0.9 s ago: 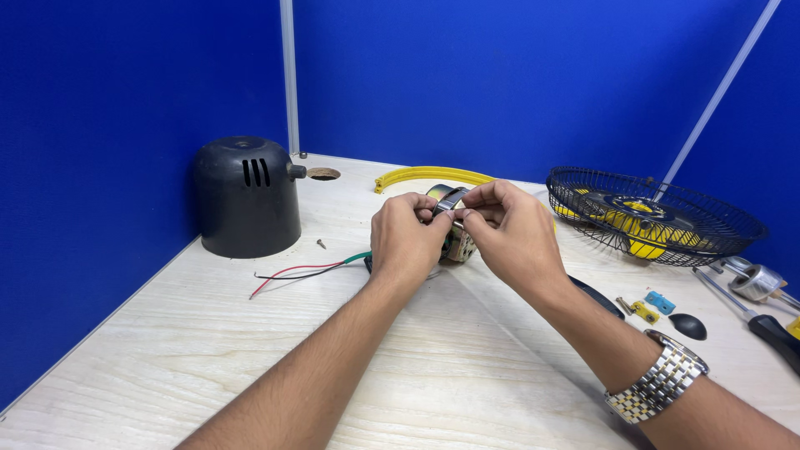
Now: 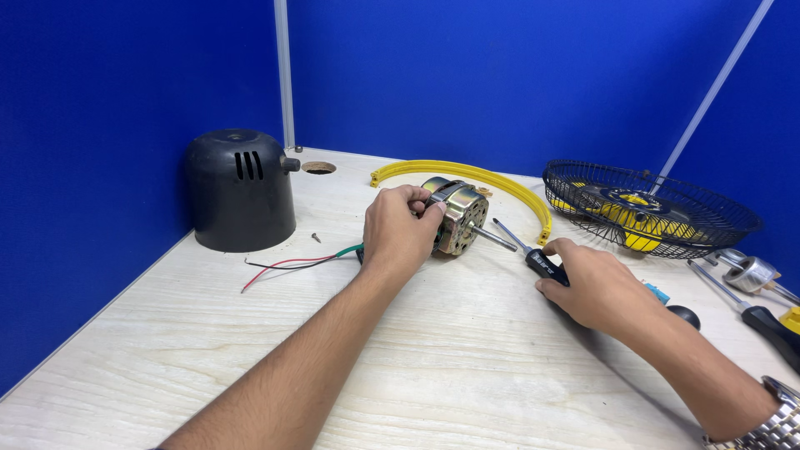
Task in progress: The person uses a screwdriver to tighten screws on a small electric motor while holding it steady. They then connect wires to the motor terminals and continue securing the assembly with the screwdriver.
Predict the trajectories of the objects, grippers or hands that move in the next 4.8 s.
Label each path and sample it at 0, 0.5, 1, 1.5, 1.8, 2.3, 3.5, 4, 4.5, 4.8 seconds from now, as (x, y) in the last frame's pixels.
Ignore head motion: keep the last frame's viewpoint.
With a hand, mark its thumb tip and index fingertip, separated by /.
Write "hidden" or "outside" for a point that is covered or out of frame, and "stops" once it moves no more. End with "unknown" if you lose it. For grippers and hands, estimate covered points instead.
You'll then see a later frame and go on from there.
black-handled screwdriver: (540, 261) (567, 247) (540, 260) (540, 262) (542, 263) (545, 262) (544, 262) (543, 262) (541, 257) (545, 255)
right hand: (544, 284)/(553, 253) (577, 271)/(578, 245) (545, 284)/(550, 261) (544, 286)/(550, 263) (547, 287)/(553, 264) (551, 291)/(556, 266) (549, 289)/(554, 265) (547, 289)/(552, 265) (574, 301)/(579, 262) (570, 281)/(570, 262)

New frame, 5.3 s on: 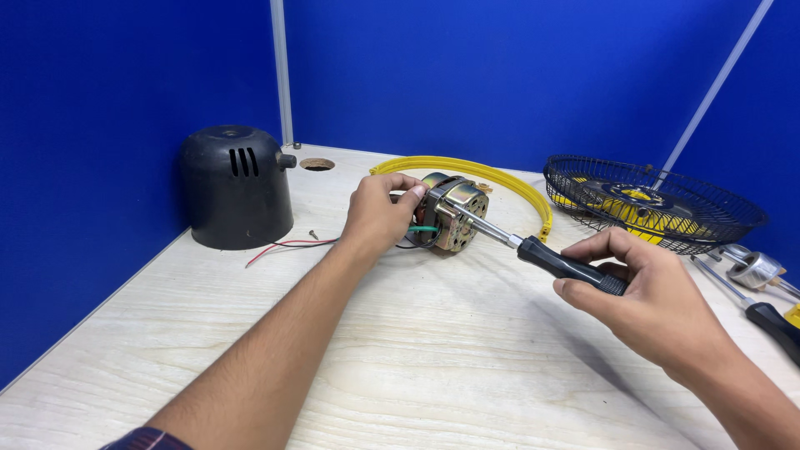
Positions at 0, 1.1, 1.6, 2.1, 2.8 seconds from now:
right hand: (560, 286)/(568, 266) (567, 257)/(566, 259) (563, 277)/(574, 267) (552, 296)/(572, 274) (562, 265)/(568, 287)

